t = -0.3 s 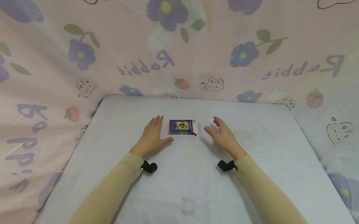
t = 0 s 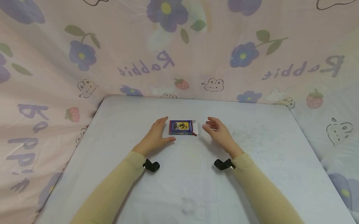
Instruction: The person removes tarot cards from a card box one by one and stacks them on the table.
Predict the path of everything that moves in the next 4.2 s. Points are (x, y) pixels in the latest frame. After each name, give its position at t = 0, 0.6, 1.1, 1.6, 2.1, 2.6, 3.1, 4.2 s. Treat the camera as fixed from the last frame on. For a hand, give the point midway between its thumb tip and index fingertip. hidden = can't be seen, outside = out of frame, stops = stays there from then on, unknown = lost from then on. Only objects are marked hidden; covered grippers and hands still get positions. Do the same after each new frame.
yellow and green tarot card: hidden hidden hidden hidden (194, 126) (195, 127) (196, 127) (202, 132)
right hand: (207, 122) (201, 121) (198, 124) (194, 127) (197, 127) (201, 124) (205, 124) (206, 130)

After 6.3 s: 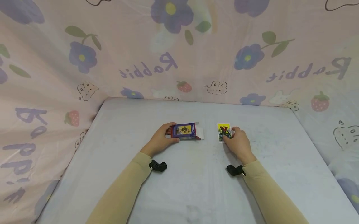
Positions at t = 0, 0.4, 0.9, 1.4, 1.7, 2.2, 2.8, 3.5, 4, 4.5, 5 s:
right hand: (231, 133) (230, 134) (230, 134) (231, 132) (226, 130) (213, 129) (204, 129) (202, 128) (197, 130) (198, 131) (202, 129)

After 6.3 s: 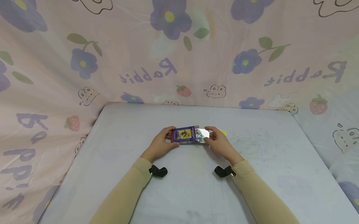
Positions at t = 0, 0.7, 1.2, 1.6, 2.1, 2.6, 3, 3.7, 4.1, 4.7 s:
white and blue tarot card: (200, 135) (203, 136) (205, 137) (206, 138) (211, 132) (222, 131) (224, 134) (220, 137) (214, 138) (213, 137)
right hand: (207, 134) (210, 133) (211, 136) (213, 136) (221, 134) (228, 132) (231, 135) (228, 137) (224, 131) (223, 138)

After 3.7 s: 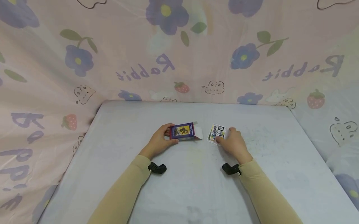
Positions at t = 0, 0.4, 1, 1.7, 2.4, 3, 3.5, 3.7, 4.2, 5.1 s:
white and blue tarot card: (219, 134) (214, 134) (212, 133) (214, 134) (212, 134) stops
right hand: (226, 133) (223, 127) (222, 134) (219, 136) (219, 137) (216, 132) (210, 132) (208, 134) stops

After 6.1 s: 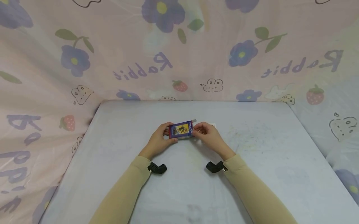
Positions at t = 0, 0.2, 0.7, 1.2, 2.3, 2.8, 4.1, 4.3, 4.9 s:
yellow and red tarot card: hidden hidden (194, 127) (195, 127) (209, 127) (216, 126) (213, 116) (212, 118) (211, 126)
right hand: (195, 131) (196, 129) (195, 129) (198, 132) (220, 127) (227, 122) (224, 119) (222, 120) (221, 120)

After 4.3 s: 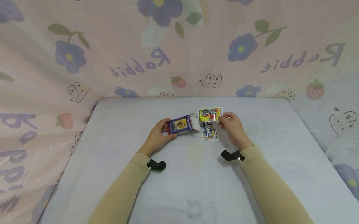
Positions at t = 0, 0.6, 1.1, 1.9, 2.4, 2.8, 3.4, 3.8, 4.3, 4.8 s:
yellow and red tarot card: (211, 114) (210, 123) (207, 124) (218, 121) (217, 125) (215, 128) (214, 127) (214, 126) stops
right hand: (222, 116) (221, 117) (219, 117) (229, 124) (226, 132) (226, 132) (218, 125) (217, 123) stops

